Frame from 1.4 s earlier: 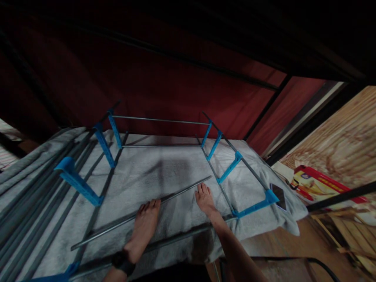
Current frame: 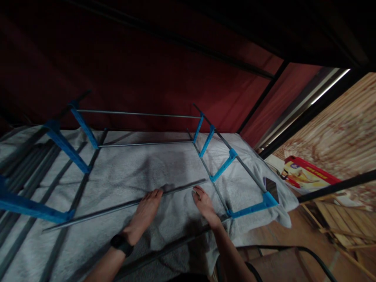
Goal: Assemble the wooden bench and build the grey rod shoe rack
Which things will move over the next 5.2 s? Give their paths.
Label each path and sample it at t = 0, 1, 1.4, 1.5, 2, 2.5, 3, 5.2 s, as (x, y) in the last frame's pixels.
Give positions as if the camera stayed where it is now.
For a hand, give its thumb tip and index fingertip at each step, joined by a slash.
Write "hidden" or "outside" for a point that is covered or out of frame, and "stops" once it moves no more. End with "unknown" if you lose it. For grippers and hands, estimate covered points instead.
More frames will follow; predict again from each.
grey metal rod: (139, 201) (146, 201) (157, 201) (160, 201) (161, 204) (166, 200) (165, 200) (153, 198)
left hand: (151, 203)/(163, 193) (163, 202)/(175, 194) (171, 205)/(178, 198) (172, 205)/(180, 198) (142, 216)/(151, 205) (59, 243)/(53, 228) unknown
right hand: (195, 193)/(193, 188) (208, 201)/(207, 193) (204, 199)/(203, 188) (200, 200)/(197, 190) (187, 201)/(181, 199) (187, 200)/(182, 197) (187, 200)/(182, 198) (180, 196)/(174, 194)

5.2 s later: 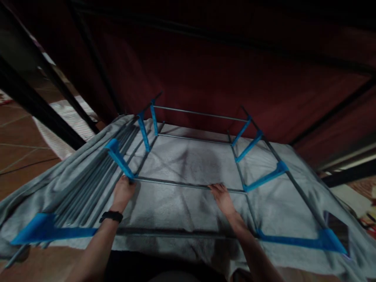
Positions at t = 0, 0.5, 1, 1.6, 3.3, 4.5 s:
grey metal rod: (189, 185) (189, 184) (189, 183) (188, 183) (196, 188) (193, 147)
left hand: (134, 182)/(132, 182) (143, 186)/(134, 176) (195, 184)/(198, 178) (215, 192)/(224, 189) (231, 202)/(234, 201) (229, 142)/(236, 140)
right hand: (213, 192)/(207, 188) (230, 195)/(225, 190) (247, 194)/(246, 188) (247, 184)/(245, 184) (253, 206)/(253, 199) (252, 130)/(252, 130)

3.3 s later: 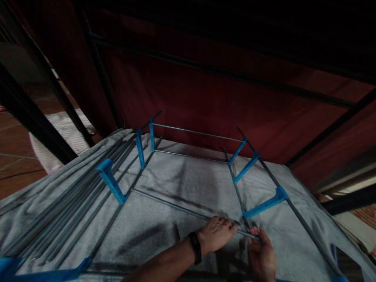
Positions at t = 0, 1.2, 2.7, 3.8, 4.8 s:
grey metal rod: (191, 212) (190, 166) (189, 149) stops
left hand: (229, 232)/(233, 231) (227, 163)/(234, 161) (229, 158)/(234, 158) unknown
right hand: (254, 238)/(254, 228) (249, 152)/(249, 152) (250, 152)/(252, 158) (185, 156)/(183, 147) (177, 149)/(173, 147)

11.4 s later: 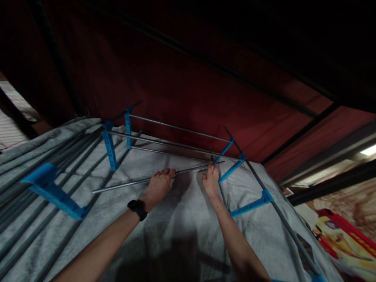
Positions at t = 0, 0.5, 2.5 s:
right hand: (206, 175)/(208, 163) (203, 174)/(198, 171) (201, 181)/(195, 177)

